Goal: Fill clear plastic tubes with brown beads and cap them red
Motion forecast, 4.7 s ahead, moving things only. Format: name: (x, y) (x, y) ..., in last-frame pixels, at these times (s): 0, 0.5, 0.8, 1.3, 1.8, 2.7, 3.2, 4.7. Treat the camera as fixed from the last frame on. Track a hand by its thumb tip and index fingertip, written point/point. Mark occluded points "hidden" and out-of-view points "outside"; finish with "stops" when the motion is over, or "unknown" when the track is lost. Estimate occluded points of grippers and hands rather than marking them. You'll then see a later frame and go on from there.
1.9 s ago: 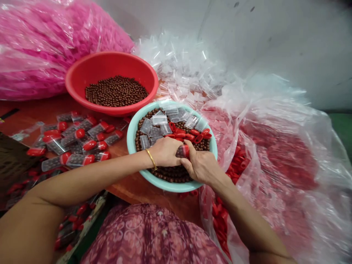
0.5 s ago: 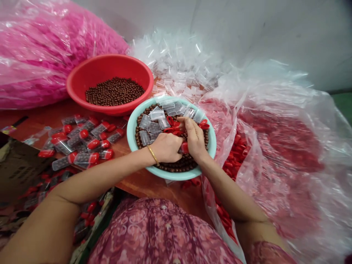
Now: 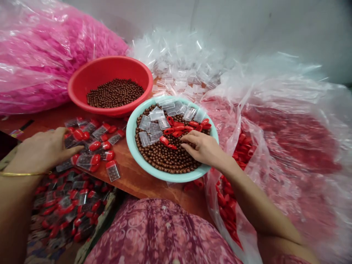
clear plastic tube: (156, 136) (156, 138) (162, 143) (167, 145) (172, 143) (184, 137) (186, 137) (160, 133)
red cap: hidden (182, 133) (188, 132) (192, 132) (209, 123) (194, 130) (194, 130) (167, 128)
left hand: (86, 138)/(78, 135) (152, 140)/(152, 138) (158, 141)/(167, 142) (163, 142)/(168, 142) (179, 149)/(175, 147) (187, 144)/(191, 134) (188, 140)/(189, 136) (162, 139)/(159, 134)
right hand: (183, 144)/(179, 142) (181, 139)/(180, 139) (187, 136)/(185, 138) (192, 134)/(189, 136) (207, 129)/(202, 129) (200, 129)/(186, 129) (195, 132)/(188, 123) (198, 115)/(181, 114)

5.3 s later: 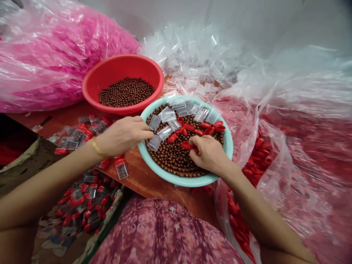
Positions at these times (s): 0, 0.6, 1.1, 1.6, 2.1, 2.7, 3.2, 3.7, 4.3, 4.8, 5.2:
clear plastic tube: (155, 143) (174, 139) (192, 135) (198, 134) (193, 128) (189, 123) (192, 131) (194, 131) (192, 129) (192, 133) (192, 130)
red cap: (187, 146) (213, 124) (220, 125) (210, 129) (202, 145) (216, 122) (204, 120) (204, 123) (201, 125) (198, 128) (204, 126)
right hand: (192, 148)/(188, 146) (212, 131)/(209, 123) (225, 122)/(214, 122) (211, 132)/(206, 126) (201, 149)/(200, 144) (207, 126)/(205, 129) (197, 125)/(199, 130) (208, 123)/(202, 126) (209, 132)/(201, 121) (205, 137)/(196, 122) (207, 137)/(205, 120)

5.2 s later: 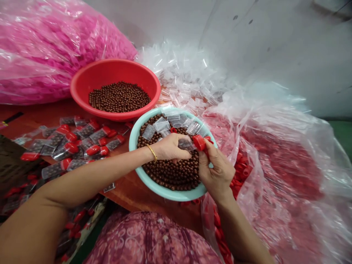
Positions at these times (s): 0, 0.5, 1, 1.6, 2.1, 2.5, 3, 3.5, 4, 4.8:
clear plastic tube: (186, 144) (183, 147) (181, 156) (195, 162) (188, 163) (91, 159) hidden hidden hidden hidden
red cap: (199, 142) (190, 145) (187, 157) (202, 163) (195, 164) (99, 154) hidden hidden hidden hidden
clear plastic tube: hidden hidden hidden (160, 146) (160, 146) (160, 146) (160, 146) (165, 155) (189, 150) (188, 149)
red cap: hidden hidden hidden hidden hidden hidden hidden (205, 137) (215, 137) (198, 144)
left hand: (189, 157)/(191, 152) (183, 157)/(181, 153) (178, 164)/(178, 161) (194, 174)/(190, 171) (188, 169)/(186, 163) (117, 158)/(112, 160) (146, 149)/(150, 151) (162, 154)/(157, 153) (188, 156)/(187, 154) (197, 159)/(191, 154)
right hand: (200, 152)/(201, 137) (194, 155)/(193, 141) (191, 169)/(189, 156) (218, 140)/(197, 124) (207, 145)/(193, 125) (184, 147)/(179, 143) (181, 148)/(179, 148) (203, 144)/(201, 138) (212, 144)/(211, 138) (201, 152)/(195, 138)

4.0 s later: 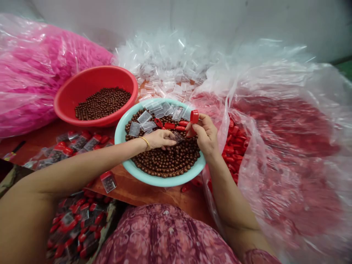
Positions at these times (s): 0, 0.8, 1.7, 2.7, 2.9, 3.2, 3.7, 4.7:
clear plastic tube: (177, 137) (168, 136) (175, 148) (63, 167) (71, 170) (94, 161) hidden hidden
red cap: (194, 117) (176, 129) (182, 146) (70, 160) (78, 162) (101, 153) hidden hidden
clear plastic tube: hidden hidden hidden (147, 130) (147, 130) (147, 130) (147, 130) (168, 139)
red cap: hidden hidden hidden hidden hidden (180, 131) (184, 123) (188, 120)
left hand: (176, 144)/(177, 142) (176, 144)/(174, 141) (175, 155)/(172, 152) (86, 162)/(77, 166) (90, 167)/(82, 169) (106, 162)/(98, 164) (122, 135)/(126, 132) (170, 145)/(171, 140)
right hand: (193, 125)/(191, 119) (180, 136)/(172, 124) (191, 122)/(176, 130) (173, 133)/(174, 129) (171, 133)/(174, 132) (177, 136)/(179, 131) (181, 129)/(178, 128) (185, 125)/(181, 125)

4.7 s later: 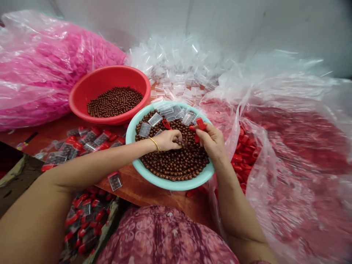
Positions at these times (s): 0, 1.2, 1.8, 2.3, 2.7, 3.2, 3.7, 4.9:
clear plastic tube: (178, 142) (182, 136) (182, 133) (180, 139) (187, 148) (185, 151) hidden hidden
red cap: (201, 125) (199, 129) (194, 127) (186, 134) (196, 147) (193, 150) hidden hidden
clear plastic tube: hidden hidden hidden hidden (158, 140) (158, 140) (158, 140) (180, 140)
left hand: (180, 148)/(181, 143) (185, 143)/(186, 140) (189, 142)/(186, 136) (184, 146)/(180, 143) (190, 156)/(183, 154) (186, 157)/(181, 152) unknown
right hand: (198, 129)/(193, 129) (193, 139)/(190, 136) (197, 130)/(188, 124) (187, 143)/(181, 131) (209, 113)/(186, 119) (211, 115)/(182, 114) (201, 135)/(194, 130) unknown

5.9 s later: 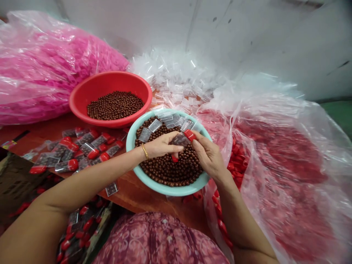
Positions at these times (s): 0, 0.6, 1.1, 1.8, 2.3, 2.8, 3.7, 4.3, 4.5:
clear plastic tube: (181, 140) (176, 145) (180, 152) (166, 150) (150, 157) (162, 161) (93, 162) hidden hidden
red cap: (189, 135) (183, 142) (188, 151) (174, 147) (155, 154) (167, 160) (97, 155) hidden hidden
clear plastic tube: (145, 135) (145, 135) (145, 135) (145, 135) (145, 135) (145, 135) (145, 135) (155, 127) (159, 128)
red cap: hidden hidden hidden hidden (170, 158) (170, 158) (170, 158) (177, 150) (176, 150)
left hand: (188, 152)/(185, 145) (183, 153)/(179, 148) (185, 163)/(180, 159) (172, 159)/(168, 153) (158, 161)/(153, 159) (165, 165)/(164, 163) (102, 160)/(99, 157) (156, 136)/(145, 133) (153, 137)/(147, 132)
right hand: (195, 142)/(186, 131) (186, 150)/(181, 135) (200, 131)/(186, 124) (197, 128)/(182, 127) (171, 150)/(160, 139) (158, 167)/(158, 150) (174, 151)/(171, 149) (180, 155)/(178, 150) (179, 155)/(179, 153)

